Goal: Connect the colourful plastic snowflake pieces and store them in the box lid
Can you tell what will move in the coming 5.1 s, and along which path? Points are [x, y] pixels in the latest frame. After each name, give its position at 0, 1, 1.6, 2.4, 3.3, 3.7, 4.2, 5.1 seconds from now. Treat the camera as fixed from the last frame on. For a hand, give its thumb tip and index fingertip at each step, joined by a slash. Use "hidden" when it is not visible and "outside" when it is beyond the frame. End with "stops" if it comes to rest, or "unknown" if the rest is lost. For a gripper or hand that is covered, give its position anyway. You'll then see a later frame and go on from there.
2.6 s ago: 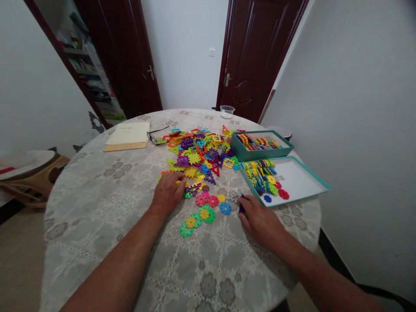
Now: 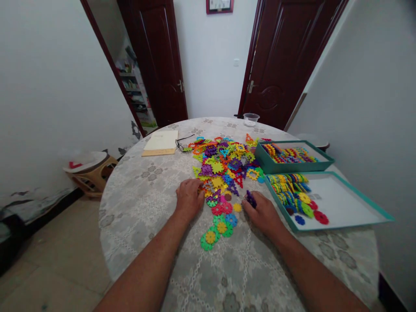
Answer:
bunch of purple plastic pieces: [251, 199] [251, 198] [251, 199] [250, 198] [238, 199] [241, 199] [238, 198] [235, 200]
purple triangular plastic piece: [214, 198] hidden [208, 182] [216, 190] [229, 195] [223, 195] [227, 191] [225, 191]
left hand: [201, 192]/[203, 185] [218, 200]/[221, 194] [210, 184]/[211, 176] [220, 196]/[221, 183] [228, 199]/[228, 191] [220, 193]/[219, 186] [222, 194]/[223, 184] [224, 200]/[224, 186]
right hand: [244, 200]/[248, 205] [245, 201]/[250, 204] [244, 200]/[249, 203] [248, 201]/[246, 201] [238, 202]/[234, 202] [239, 200]/[238, 202] [235, 200]/[235, 199] [234, 202]/[235, 208]

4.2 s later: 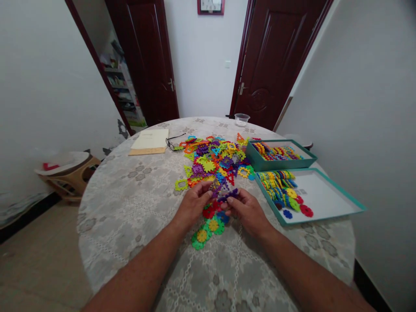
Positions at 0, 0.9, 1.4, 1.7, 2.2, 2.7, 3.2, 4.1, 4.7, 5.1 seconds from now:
bunch of purple plastic pieces: [229, 196] [227, 198] [222, 197] [224, 200] [234, 191] [256, 136] hidden hidden hidden hidden
bunch of red and purple plastic pieces: hidden hidden hidden hidden hidden hidden [229, 177] [227, 186] [215, 194] [238, 177]
left hand: [214, 193]/[215, 183] [216, 198]/[216, 184] [216, 201]/[220, 187] [220, 206]/[226, 194] [212, 194]/[215, 189] [205, 192]/[208, 189] [198, 188]/[202, 184] [206, 202]/[205, 196] [210, 199]/[210, 193] [201, 195]/[202, 184]
right hand: [227, 198]/[227, 197] [225, 200]/[227, 206] [230, 207]/[222, 192] [228, 209]/[223, 196] [232, 190]/[236, 189] [258, 127]/[262, 125] [237, 175]/[232, 172] [233, 188]/[227, 187] [221, 193]/[216, 193] [237, 180]/[233, 174]

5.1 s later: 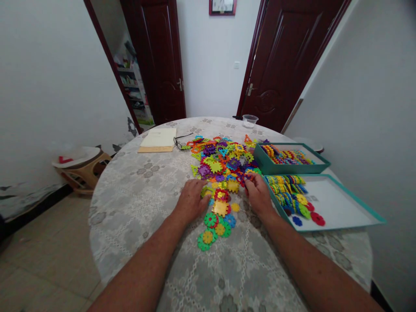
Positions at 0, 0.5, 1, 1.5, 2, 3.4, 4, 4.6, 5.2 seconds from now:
bunch of red and purple plastic pieces: [246, 179] [232, 190] [244, 181] [238, 191] [241, 187] [222, 198] [252, 138] hidden hidden
yellow square plastic piece: [232, 185] [222, 205] [227, 224] stops
left hand: [208, 195]/[209, 184] [211, 200]/[215, 194] [222, 208]/[219, 204] [218, 205]/[218, 200] [217, 202]/[216, 199] [217, 198]/[217, 190] [212, 193]/[213, 196] [206, 190]/[207, 192] [212, 198]/[213, 195]
right hand: [245, 182]/[241, 176] [234, 195]/[230, 191] [245, 185]/[242, 179] [242, 197]/[239, 194] [243, 193]/[242, 189] unknown

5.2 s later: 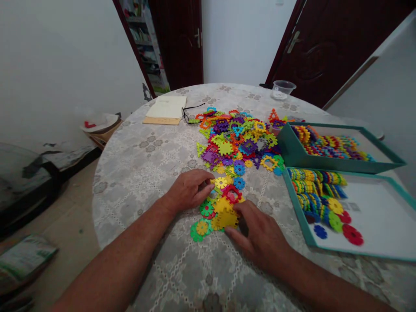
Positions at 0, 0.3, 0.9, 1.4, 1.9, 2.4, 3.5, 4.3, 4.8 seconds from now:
yellow square plastic piece: [227, 218] [227, 211] [225, 206] [224, 203] [226, 201] [208, 174] [226, 198] [237, 200] [278, 157]
left hand: [212, 186]/[215, 182] [213, 195]/[219, 187] [209, 198]/[220, 183] [212, 205]/[233, 188] [223, 207]/[235, 190] [206, 176]/[210, 162] [218, 196]/[233, 181] [227, 202]/[239, 187] [214, 184]/[222, 182]
right hand: [230, 228]/[232, 211] [233, 218]/[230, 199] [234, 213]/[234, 212] [235, 209]/[232, 203] [236, 206]/[234, 205] [231, 205]/[231, 200] [238, 203]/[232, 195] [235, 204]/[234, 202] [273, 161]/[269, 148]

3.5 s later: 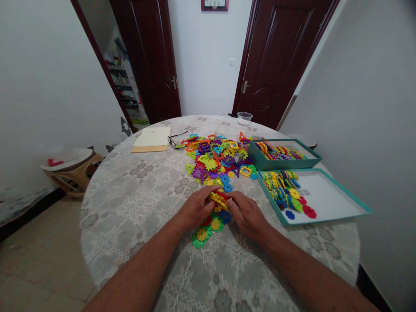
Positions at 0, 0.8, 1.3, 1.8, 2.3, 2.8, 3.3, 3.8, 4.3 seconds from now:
yellow square plastic piece: [218, 201] [227, 201] [249, 163] hidden hidden hidden hidden hidden hidden
left hand: [212, 203]/[222, 188] [220, 205]/[227, 191] [207, 193]/[213, 190] [205, 193]/[211, 191] [196, 184]/[201, 179] [203, 216]/[197, 189] [222, 198]/[219, 189] [216, 206]/[213, 196] [209, 194]/[211, 193]
right hand: [229, 203]/[223, 198] [227, 206]/[225, 204] [246, 166]/[242, 158] unknown

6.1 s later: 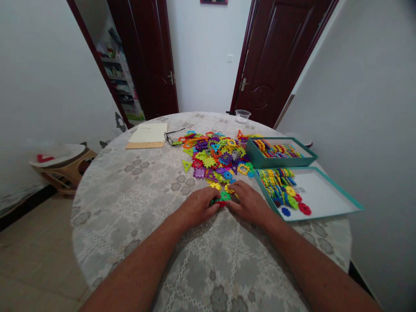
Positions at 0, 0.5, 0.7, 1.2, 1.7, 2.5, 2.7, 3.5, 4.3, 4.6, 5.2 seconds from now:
bunch of green, red and yellow snowflakes: [222, 199] [219, 204] [219, 204] [220, 204] [220, 203] [222, 204] [223, 203] [223, 198] [230, 194] [296, 164] [296, 180]
left hand: [220, 206]/[220, 203] [222, 208]/[222, 205] [222, 209]/[221, 205] [222, 208]/[224, 204] [221, 207]/[221, 203] [216, 204]/[220, 200] [217, 203]/[220, 202] [219, 203]/[224, 190] [220, 199]/[228, 184] [212, 192]/[216, 182] [207, 205]/[212, 188]
right hand: [229, 200]/[227, 189] [228, 198]/[229, 191] [227, 199]/[228, 192] [225, 197]/[225, 189] [235, 187]/[232, 186] [232, 205]/[221, 204] [233, 214]/[221, 206] [226, 205]/[221, 201] [232, 198]/[230, 197] [293, 167]/[290, 164] [300, 183]/[296, 178]

